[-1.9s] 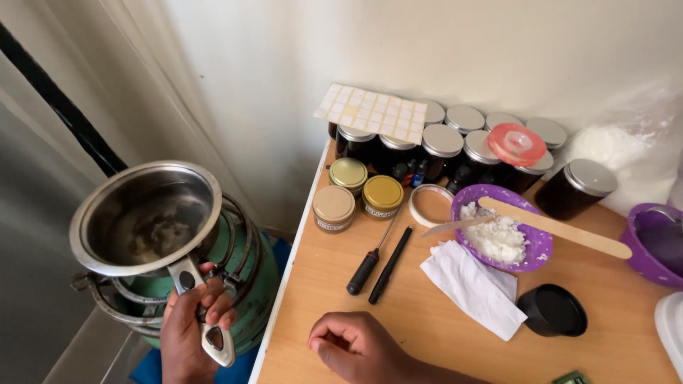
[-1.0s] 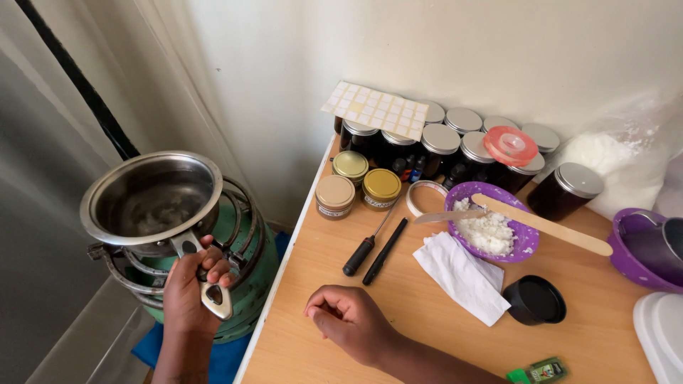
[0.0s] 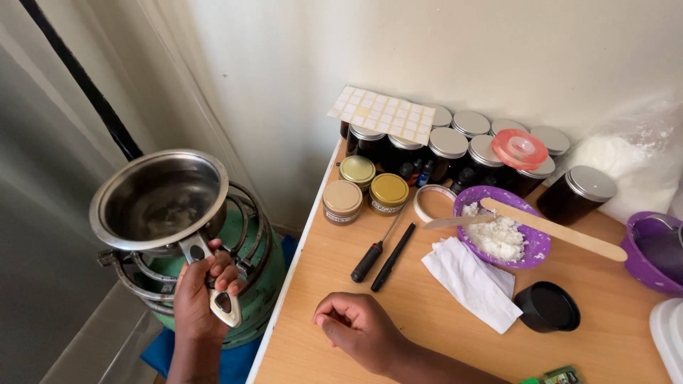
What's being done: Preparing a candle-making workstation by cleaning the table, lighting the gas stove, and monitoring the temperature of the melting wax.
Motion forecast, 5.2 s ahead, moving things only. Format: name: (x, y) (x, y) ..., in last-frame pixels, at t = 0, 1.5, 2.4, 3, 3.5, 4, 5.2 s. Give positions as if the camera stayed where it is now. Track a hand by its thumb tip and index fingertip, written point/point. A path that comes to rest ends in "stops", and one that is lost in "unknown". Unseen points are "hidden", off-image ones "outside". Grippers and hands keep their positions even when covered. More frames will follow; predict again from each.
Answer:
steel saucepan: (160, 201) (165, 206) (173, 209) stops
white paper towel: (472, 282) (472, 282) (472, 282) (472, 282) (472, 282) (472, 282) (458, 273)
white paper towel: hidden hidden outside outside (478, 378) (450, 338) (456, 381)
left hand: (213, 259)/(216, 243) (206, 264)/(222, 257) (373, 326)/(363, 295) (504, 360)/(498, 345) (440, 306)/(439, 288) (448, 335)/(459, 306) (433, 315)/(448, 306)
right hand: (318, 320)/(319, 328) (316, 322)/(316, 329) (458, 330)/(479, 351) outside (464, 326)/(470, 300) (433, 363)/(426, 333) (466, 317)/(468, 286)

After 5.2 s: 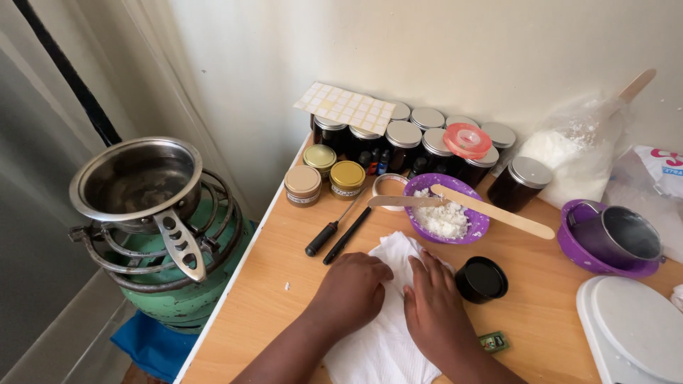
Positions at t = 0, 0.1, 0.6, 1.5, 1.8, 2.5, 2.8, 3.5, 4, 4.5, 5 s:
white paper towel: (400, 247) (399, 248) (402, 261) hidden hidden hidden hidden hidden hidden hidden hidden
white paper towel: (382, 336) (383, 336) (368, 355) (382, 304) (382, 285) (385, 306) (379, 311) stops
left hand: (375, 285)/(390, 278) (380, 282)/(392, 277) (373, 349)/(372, 325) (379, 252)/(381, 231) (421, 305)/(411, 267) (400, 300)/(399, 257) (349, 253)/(353, 241) (272, 247)/(276, 245) (245, 244)/(262, 255) (246, 242)/(263, 259) (265, 248)/(270, 276)
right hand: (405, 288)/(408, 260) (406, 286)/(411, 257) (412, 288)/(409, 272) (377, 320)/(370, 285) (368, 339)/(366, 291) (400, 313)/(405, 325) (370, 326)/(371, 282) (348, 311)/(344, 301) (286, 294)/(281, 286) (293, 294)/(291, 295) (458, 199)/(459, 196)

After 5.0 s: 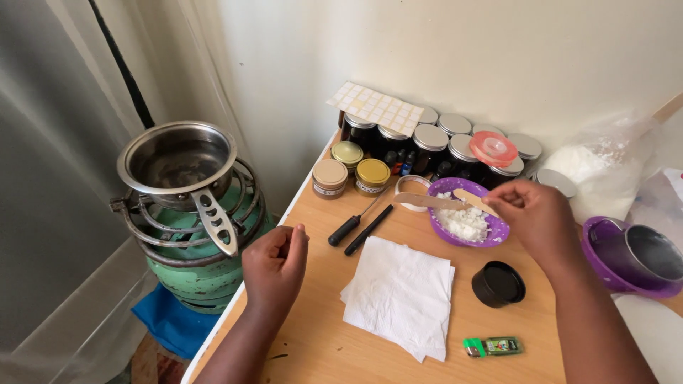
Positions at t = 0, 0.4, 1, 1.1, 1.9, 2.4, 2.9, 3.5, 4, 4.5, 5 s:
white paper towel: (399, 297) (399, 297) (399, 297) (399, 297) (399, 297) (399, 297) (399, 297) (399, 297) (407, 297) (410, 321) (424, 320)
purple bowl of wax flakes with knife and wooden stick: (467, 213) (467, 213) (469, 215) (469, 215) (516, 232) (551, 249) stops
left hand: (303, 227)/(305, 255) (405, 260)/(396, 272) (407, 268)/(392, 290) (406, 269)/(389, 291) (402, 265)/(387, 285) (402, 265)/(384, 286) (401, 262)/(382, 284) (396, 315)/(404, 312) (400, 287)/(406, 288) (407, 292)/(415, 282) (403, 272)/(407, 272)
right hand: (486, 201)/(486, 198) (499, 209)/(495, 213) (501, 234)/(496, 244) (501, 232)/(497, 238) (549, 252)/(549, 256) (582, 273)/(580, 277) (625, 287)/(597, 311) (540, 261)/(544, 270) (406, 335)/(396, 285) (412, 333)/(428, 329) (416, 322)/(410, 309)

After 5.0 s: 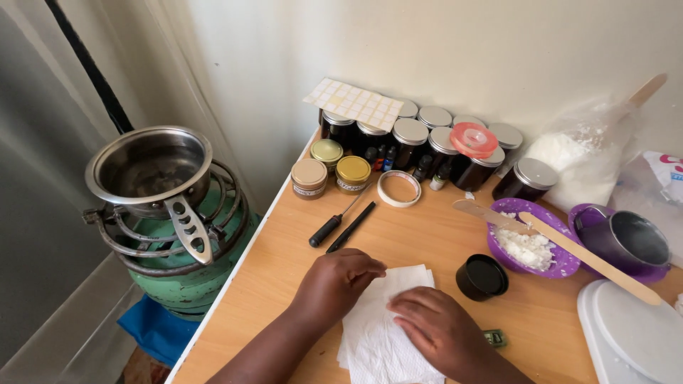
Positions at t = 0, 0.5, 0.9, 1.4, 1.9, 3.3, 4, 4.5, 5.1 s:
white paper towel: (390, 325) (394, 323) (396, 323) (400, 327) (407, 312) (407, 315) (403, 320) (408, 323) (398, 327)
left hand: (380, 272)/(384, 272) (391, 313)/(400, 278) (374, 286)/(381, 263) (383, 277)/(390, 275) (397, 291)/(378, 243) (370, 288)/(356, 299) (371, 296)/(344, 297) (408, 332)/(409, 277) (392, 305)/(393, 258)
right hand: (395, 322)/(389, 309) (387, 330)/(389, 283) (413, 303)/(409, 282) (423, 292)/(426, 265) (456, 282)/(454, 272) (442, 282)/(444, 263) (429, 290)/(431, 266) (427, 291)/(421, 272) (414, 304)/(412, 275)

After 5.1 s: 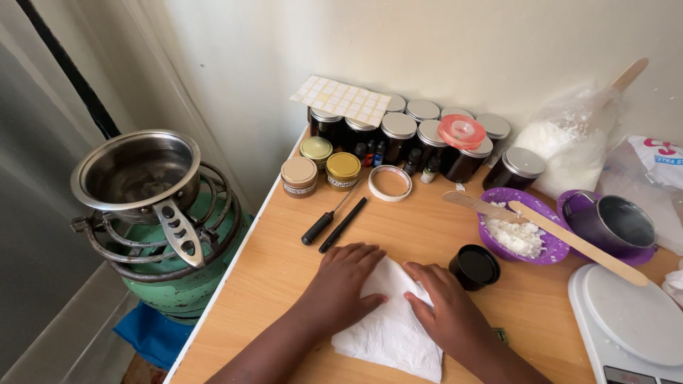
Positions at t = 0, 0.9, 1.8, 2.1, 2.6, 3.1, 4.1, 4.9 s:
white paper towel: (391, 319) (394, 293) (389, 321) (388, 319) (394, 325) (389, 329) (393, 317) (394, 314)
left hand: (384, 298)/(384, 252) (371, 266)/(363, 242) (385, 294)/(393, 255) (388, 303)/(393, 260) (388, 296)/(393, 269) (383, 277)/(382, 248) (395, 355)/(403, 281) (392, 366)/(403, 279)
right hand: (407, 296)/(404, 267) (426, 283)/(424, 256) (421, 287)/(401, 272) (409, 306)/(406, 274) (412, 304)/(406, 275) (406, 309)/(402, 293) (403, 303)/(398, 270) (386, 328)/(395, 271)

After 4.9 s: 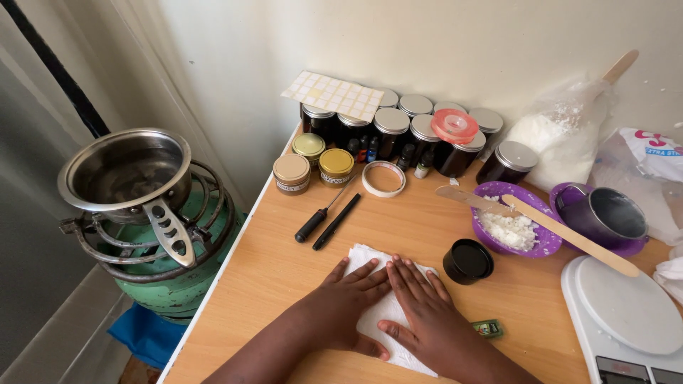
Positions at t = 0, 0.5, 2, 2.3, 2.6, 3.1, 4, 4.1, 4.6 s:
white paper towel: (388, 309) (374, 297) stops
green lighter: (483, 329) (454, 333) (402, 222) stops
black digital probe thermometer: (314, 223) (314, 223) (295, 221) (310, 142) (330, 120) (292, 113) (237, 129) (239, 131) (198, 134)
left hand: (386, 361)/(396, 274) (385, 360)/(395, 278) (372, 273)/(337, 304) (339, 253)/(314, 289) (260, 198)/(274, 213) (234, 167)/(251, 163) (200, 241)/(171, 232) (161, 232)/(121, 230) (155, 213)/(171, 217)
right hand: (380, 323)/(388, 266) (453, 349)/(446, 329) (308, 222)/(294, 221) (316, 145)/(317, 124) (342, 115)/(351, 99) (310, 103)/(317, 98) (259, 124)/(260, 127) (260, 128)/(262, 132) (217, 132)/(223, 130)

